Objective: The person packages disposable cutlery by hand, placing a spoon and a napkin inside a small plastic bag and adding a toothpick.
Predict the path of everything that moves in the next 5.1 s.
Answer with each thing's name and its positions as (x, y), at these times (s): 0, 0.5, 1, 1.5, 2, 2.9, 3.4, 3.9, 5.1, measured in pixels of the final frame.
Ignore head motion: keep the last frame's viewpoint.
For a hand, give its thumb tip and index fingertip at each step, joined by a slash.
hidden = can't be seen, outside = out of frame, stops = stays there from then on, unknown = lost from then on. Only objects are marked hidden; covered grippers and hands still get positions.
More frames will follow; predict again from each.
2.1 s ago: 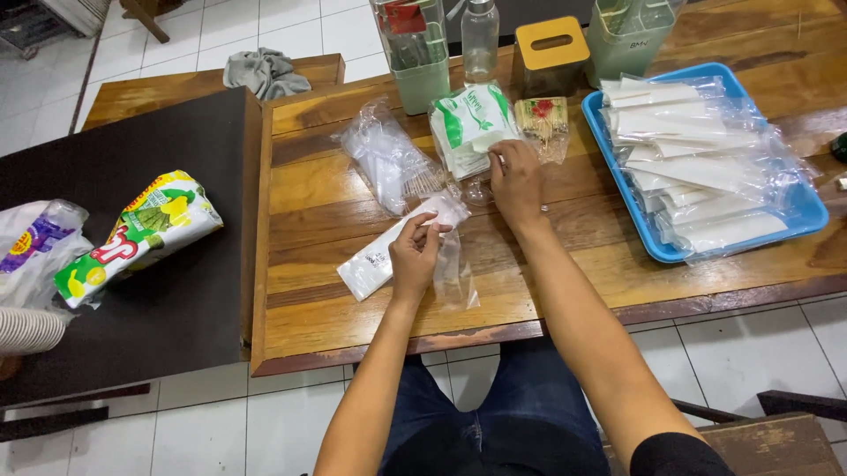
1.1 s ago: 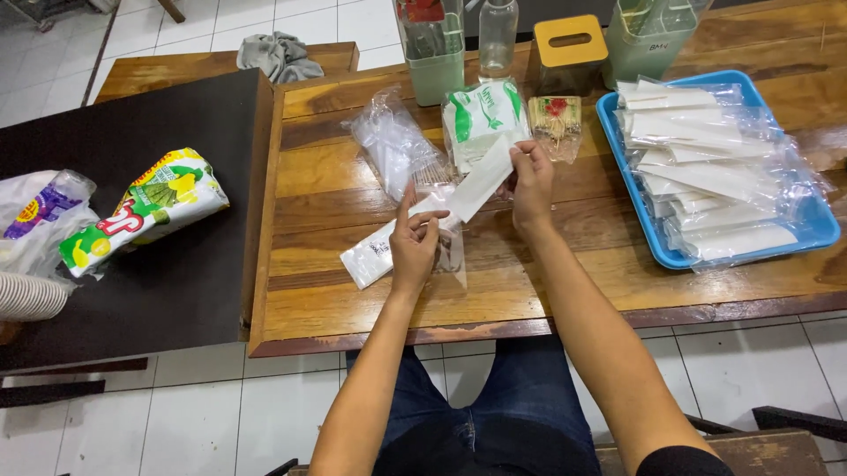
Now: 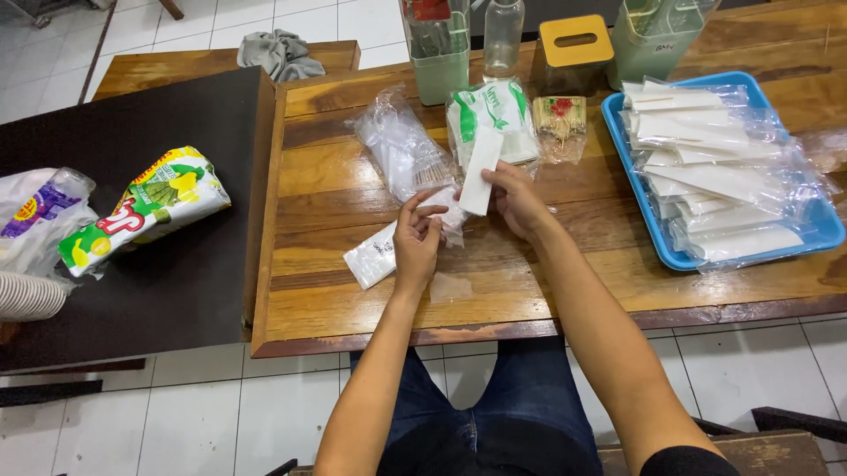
folded white napkin: (480, 171) (475, 175) (469, 183) (468, 182) (473, 175) (467, 182) (470, 181) (470, 181) (464, 173)
left hand: (439, 219)/(428, 191) (433, 216)/(423, 205) (432, 216)/(407, 194) (436, 212)/(436, 212) (429, 211)/(436, 210) (444, 216)/(446, 209) (447, 217)/(447, 207) (448, 220)/(447, 207) (459, 224)/(457, 214)
right hand: (477, 174)/(468, 161) (478, 177)/(464, 173) (471, 186)/(454, 177) (469, 185)/(454, 176) (474, 178)/(463, 169) (465, 178)/(466, 169) (470, 178)/(470, 170) (469, 188)/(467, 179) (456, 214)/(460, 186)

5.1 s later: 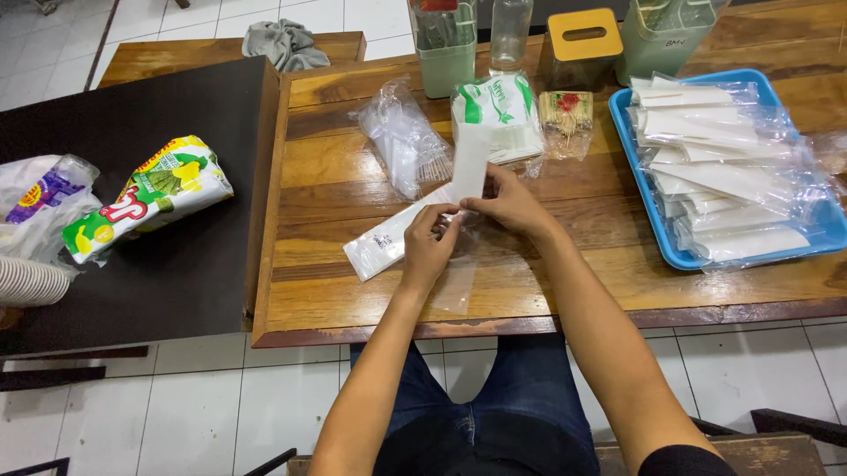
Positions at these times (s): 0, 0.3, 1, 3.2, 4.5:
folded white napkin: (468, 167) (462, 169) (470, 171) (465, 210) (462, 228)
right hand: (460, 208)/(464, 180) (456, 206)/(459, 185) (462, 213)/(463, 186) (469, 197)/(465, 182) (490, 210)/(495, 199)

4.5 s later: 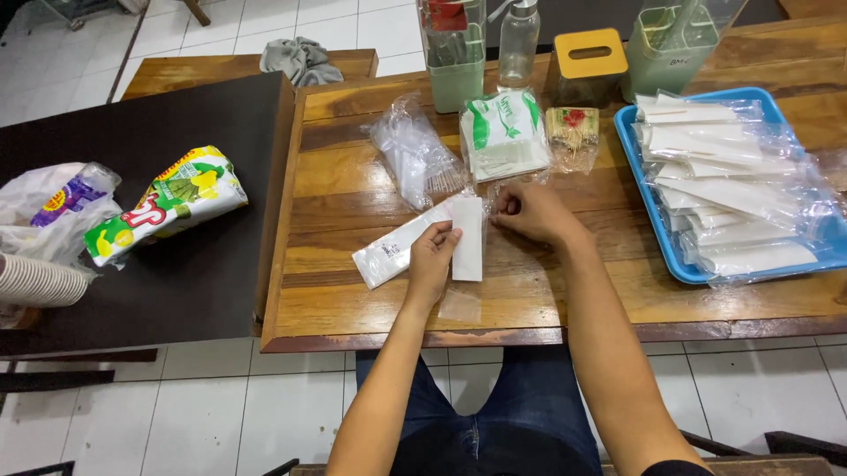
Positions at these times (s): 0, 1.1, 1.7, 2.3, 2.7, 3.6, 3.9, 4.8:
small clear plastic bag: (464, 264) (451, 264) (450, 267) (449, 268) (450, 273) stops
folded white napkin: (467, 239) (448, 248) (444, 242) (445, 246) (449, 251) (454, 254) stops
clear plastic spoon: (495, 204) (517, 190) (525, 187) (509, 180) (513, 170) (501, 178) (495, 184) (471, 215)
left hand: (456, 230)/(456, 223) (441, 237)/(454, 225) (446, 233)/(451, 216) (450, 235)/(457, 213) (430, 216)/(475, 218) (435, 218)/(484, 223) (442, 220)/(487, 227) (451, 216)/(487, 240)
right hand: (494, 221)/(500, 210) (521, 195)/(521, 193) (544, 188)/(534, 179) (515, 167)/(524, 151) (548, 142)/(541, 145) (531, 148)/(524, 151) (526, 151)/(518, 153) (471, 205)/(479, 168)

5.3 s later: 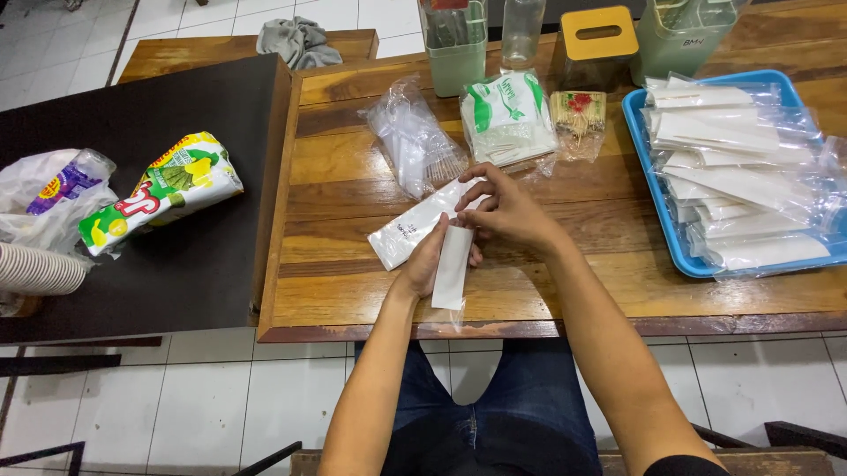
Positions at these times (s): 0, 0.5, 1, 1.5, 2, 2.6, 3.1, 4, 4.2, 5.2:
small clear plastic bag: (451, 271) (452, 267) (454, 256) (466, 207) stops
folded white napkin: (451, 267) (452, 270) (454, 258) (466, 207) stops
clear plastic spoon: (461, 227) (458, 230) (463, 226) (489, 181) (494, 171) (485, 180) (484, 181) hidden hidden hidden
left hand: (447, 209)/(482, 227) (445, 212)/(475, 224) (441, 208)/(476, 211) (456, 218)/(463, 204) stops
right hand: (463, 219)/(462, 179) (462, 219)/(458, 174) (470, 221)/(462, 176) (500, 172)/(517, 139) (502, 171)/(519, 141) (494, 177)/(503, 159) (502, 164)/(501, 155) (595, 144)/(593, 134) (569, 157)/(565, 148) (578, 155)/(582, 151)

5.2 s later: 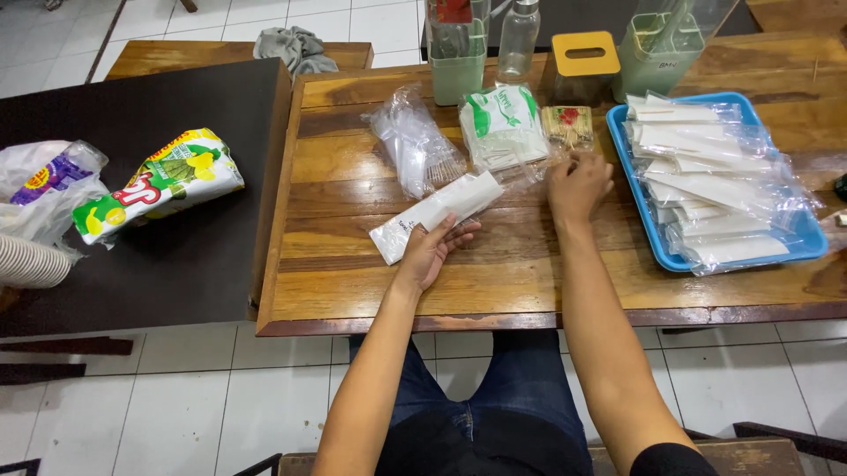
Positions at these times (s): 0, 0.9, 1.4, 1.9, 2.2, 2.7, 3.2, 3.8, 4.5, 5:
small clear plastic bag: (464, 202) (463, 203) (464, 202) (464, 203) (466, 202) (465, 202) (463, 200) (463, 194) (455, 191) (484, 205)
folded white napkin: (464, 202) (463, 203) (464, 202) (464, 203) (466, 202) (465, 202) (463, 200) (461, 194) (452, 191) (484, 207)
wooden toothpick: (572, 163) (566, 141) (529, 160) (531, 158) (520, 170) (506, 180) (496, 181) hidden hidden hidden
left hand: (455, 215)/(459, 204) (456, 216)/(459, 205) (455, 216)/(458, 205) (455, 216)/(459, 206) (454, 216)/(459, 206) (455, 216)/(459, 205) (453, 214)/(458, 205) (446, 209)/(455, 202) (437, 205)/(452, 205) (454, 213)/(462, 202)
right hand: (568, 163)/(571, 159) (578, 143)/(577, 126) (538, 156)/(544, 149) (538, 154)/(539, 146) (533, 159)/(529, 155) (514, 171)/(509, 170) (505, 174)/(506, 169) (495, 172)/(498, 154) (492, 171)/(493, 167) (496, 169)/(500, 177)

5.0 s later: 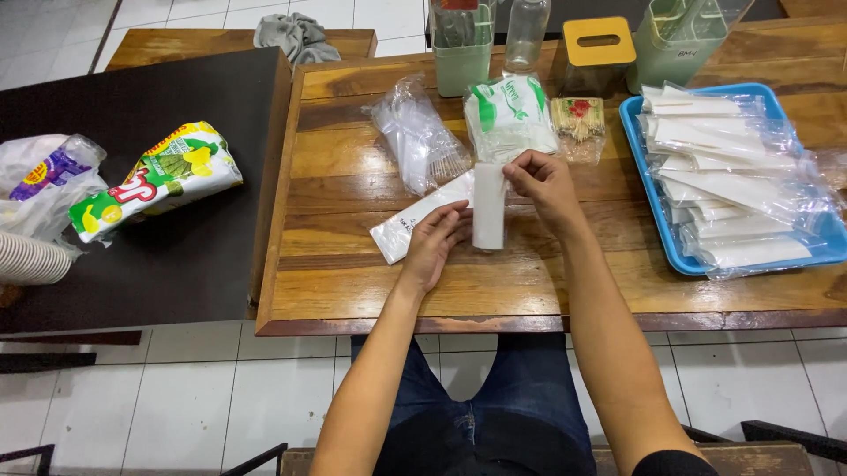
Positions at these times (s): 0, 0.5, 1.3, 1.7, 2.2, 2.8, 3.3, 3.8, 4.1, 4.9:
small clear plastic bag: (488, 204) (468, 215) (467, 212) (466, 218) (469, 220) (489, 205) (502, 213) (504, 211) (521, 203) (721, 145)
folded white napkin: (488, 206) (468, 215) (467, 212) (466, 218) (469, 220) (489, 205) (502, 213) (504, 211) (520, 204) (709, 150)
left hand: (457, 211)/(466, 200) (454, 214)/(454, 208) (461, 216)/(459, 207) (476, 222)/(468, 213) (461, 220)/(463, 228) (483, 202)/(486, 211) (499, 210)/(496, 219) (502, 206)/(502, 213) (505, 212)/(507, 218) (505, 209)/(514, 215)
right hand: (502, 166)/(506, 175) (478, 204)/(479, 201) (476, 207)/(476, 200) (473, 208)/(474, 204) (488, 178)/(483, 197) (506, 208)/(505, 217) (507, 223)/(513, 223) (507, 226)/(510, 231) (524, 219)/(523, 223) (662, 198)/(688, 170)

